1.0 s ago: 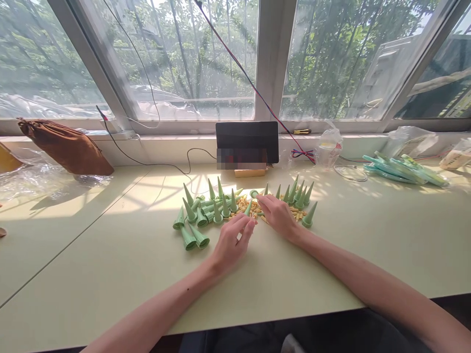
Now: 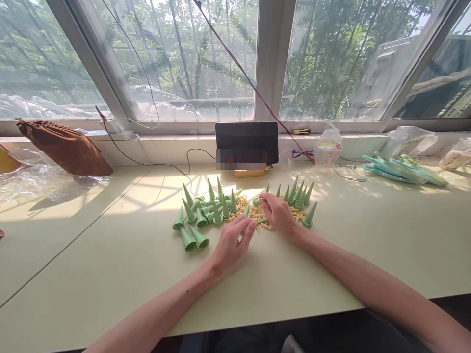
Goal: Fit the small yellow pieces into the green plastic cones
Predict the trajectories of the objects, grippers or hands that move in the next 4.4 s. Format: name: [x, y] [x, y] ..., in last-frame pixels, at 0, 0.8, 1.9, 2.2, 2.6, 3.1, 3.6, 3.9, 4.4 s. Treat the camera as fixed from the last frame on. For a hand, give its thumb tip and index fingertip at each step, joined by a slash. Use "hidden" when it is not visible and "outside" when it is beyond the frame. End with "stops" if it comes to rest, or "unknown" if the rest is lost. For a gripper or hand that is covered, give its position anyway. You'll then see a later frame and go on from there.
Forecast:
green plastic cone: [217, 215] [217, 215] [217, 215] hidden hidden hidden [215, 208] [226, 217] [235, 222]
left hand: [253, 224]/[255, 237] [254, 224]/[254, 238] [254, 225]/[254, 238] [241, 215]/[242, 213] [230, 211]/[228, 199] [232, 213]/[228, 203] [222, 207]/[222, 203] [232, 214]/[237, 207] [241, 218]/[251, 209]
right hand: [262, 200]/[258, 200] [263, 199]/[257, 192] [262, 202]/[255, 190] [257, 214]/[251, 215] [252, 229]/[249, 235] [253, 229]/[250, 236] [254, 229]/[252, 236] [250, 230]/[245, 230] [243, 248]/[246, 239]

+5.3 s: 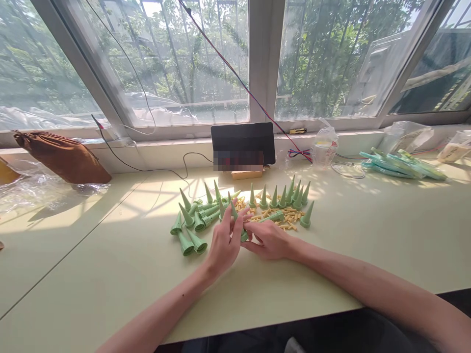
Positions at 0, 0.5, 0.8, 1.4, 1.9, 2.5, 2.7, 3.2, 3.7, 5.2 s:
green plastic cone: [241, 219] [241, 219] [241, 219] [242, 219] [246, 215] [245, 210] [245, 209] [245, 211] hidden [245, 212]
green plastic cone: [235, 215] [226, 213] [226, 213] [229, 216] [236, 221] [239, 224] [241, 226] [243, 229] [239, 225] [237, 220]
left hand: [243, 219]/[241, 201] [232, 214]/[237, 216] [231, 215]/[235, 216] [235, 216]/[238, 219] [243, 220]/[244, 225] [247, 223]/[247, 229] [249, 225]/[248, 231] [251, 228]/[250, 232] [245, 225]/[244, 228] [246, 218]/[239, 213]
right hand: [243, 243]/[249, 240] [247, 231]/[246, 232] [255, 218]/[251, 220] [245, 232]/[239, 224] [246, 232]/[244, 232] [246, 235]/[240, 234] [246, 235]/[240, 234] [245, 237]/[242, 237] [246, 236]/[238, 232] [255, 222]/[246, 218]

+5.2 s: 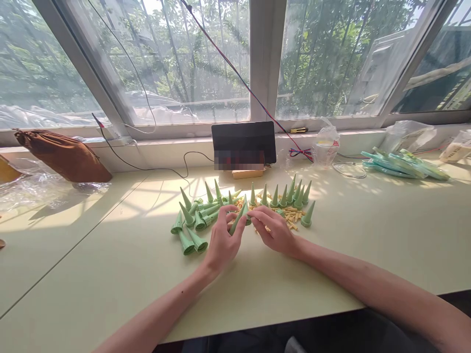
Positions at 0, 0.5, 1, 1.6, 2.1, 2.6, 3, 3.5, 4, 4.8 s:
green plastic cone: [246, 212] [249, 208] [252, 208] [255, 209] [255, 209] [256, 210] [255, 214] [254, 218] stops
green plastic cone: [238, 220] [240, 222] [243, 224] [244, 226] [242, 225] [246, 230] [248, 232] [250, 235] [251, 237] [242, 226]
left hand: [246, 217]/[240, 213] [250, 221]/[242, 212] [253, 226]/[246, 214] [252, 227]/[251, 220] [249, 224]/[249, 220] [254, 229]/[254, 229] [254, 230]/[255, 234] [256, 234]/[256, 239] [257, 237]/[257, 242] [254, 231]/[250, 229]
right hand: [255, 221]/[246, 218] [254, 217]/[253, 213] [252, 218]/[254, 212] [253, 220]/[257, 221] [253, 219]/[254, 217] [256, 220]/[256, 218] [257, 225]/[254, 222] [255, 225]/[256, 228] [252, 224]/[257, 228] [256, 219]/[256, 221]

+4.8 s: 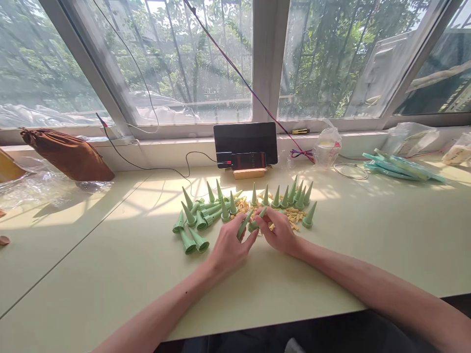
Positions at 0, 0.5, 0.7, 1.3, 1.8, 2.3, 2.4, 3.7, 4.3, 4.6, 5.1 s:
green plastic cone: [258, 220] [257, 221] [256, 220] [252, 218] [248, 217] [249, 216] [249, 215] [239, 209] stops
green plastic cone: [244, 226] [245, 226] [245, 226] [243, 223] [240, 224] [238, 221] [235, 219] [232, 214] [240, 232] [241, 236] [254, 222]
left hand: [255, 231]/[251, 230] [257, 230]/[254, 230] [253, 229]/[253, 230] [248, 227]/[249, 229] [247, 227]/[251, 227] [245, 220]/[246, 216] [245, 218]/[245, 217] [244, 214]/[239, 214] [247, 213]/[247, 224] [251, 216]/[252, 225] [255, 224]/[257, 230]
right hand: [258, 219]/[257, 222] [259, 219]/[257, 223] [258, 219]/[257, 223] [254, 219]/[252, 222] [252, 220]/[250, 222] [254, 221]/[247, 214] [254, 221]/[247, 214] [259, 216]/[254, 214] [260, 218]/[269, 225] [261, 230]/[266, 230] [262, 227]/[267, 227]

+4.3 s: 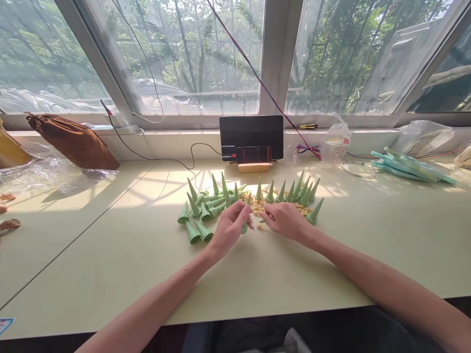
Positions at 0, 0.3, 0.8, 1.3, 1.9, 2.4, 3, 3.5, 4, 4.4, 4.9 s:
green plastic cone: [244, 225] [245, 229] [257, 215] [259, 221] [254, 219] [251, 214] [250, 215] [251, 217] [252, 217] [252, 217] [248, 215]
left hand: [251, 207]/[251, 217] [255, 209]/[255, 218] [259, 218]/[260, 223] [263, 226]/[262, 230] [257, 223]/[249, 231] [253, 219]/[245, 227] [255, 216]/[245, 227] [253, 222]/[247, 229] [255, 224]/[248, 230] [253, 223]/[256, 226] [251, 219]/[255, 215]
right hand: [263, 212]/[271, 220] [264, 224]/[268, 224] [265, 221]/[269, 221] [269, 221]/[268, 216] [268, 219]/[267, 217] [267, 221]/[270, 224] [266, 219]/[269, 220] [264, 220]/[265, 219] [265, 219]/[269, 221] [264, 220]/[266, 224] [264, 217]/[260, 219]

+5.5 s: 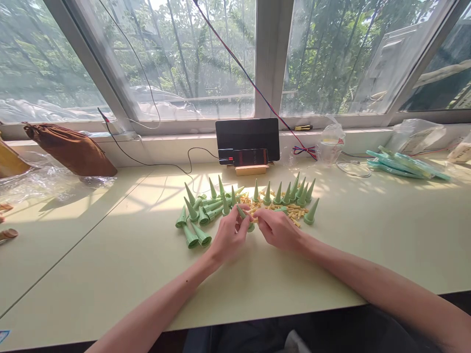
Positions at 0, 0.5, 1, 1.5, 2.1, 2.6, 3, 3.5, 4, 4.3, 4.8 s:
green plastic cone: [244, 217] [247, 219] [248, 220] [248, 220] [248, 221] [247, 219] [247, 218] [248, 216] [242, 205] [245, 202] [251, 205]
left hand: [250, 218]/[251, 213] [252, 218]/[252, 215] [253, 219]/[252, 220] [253, 219]/[251, 221] [253, 220]/[250, 222] [252, 218]/[249, 220] [253, 218]/[253, 218] [257, 221]/[257, 220] [252, 215]/[249, 220] [249, 213]/[247, 220] [252, 218]/[250, 225]
right hand: [261, 219]/[255, 222] [262, 217]/[254, 218] [262, 215]/[255, 216] [262, 215]/[253, 216] [261, 218]/[250, 218] [259, 218]/[250, 217] [260, 216]/[252, 212] [265, 212]/[259, 211] [260, 218]/[256, 216] [257, 223]/[255, 217] [258, 221]/[265, 230]

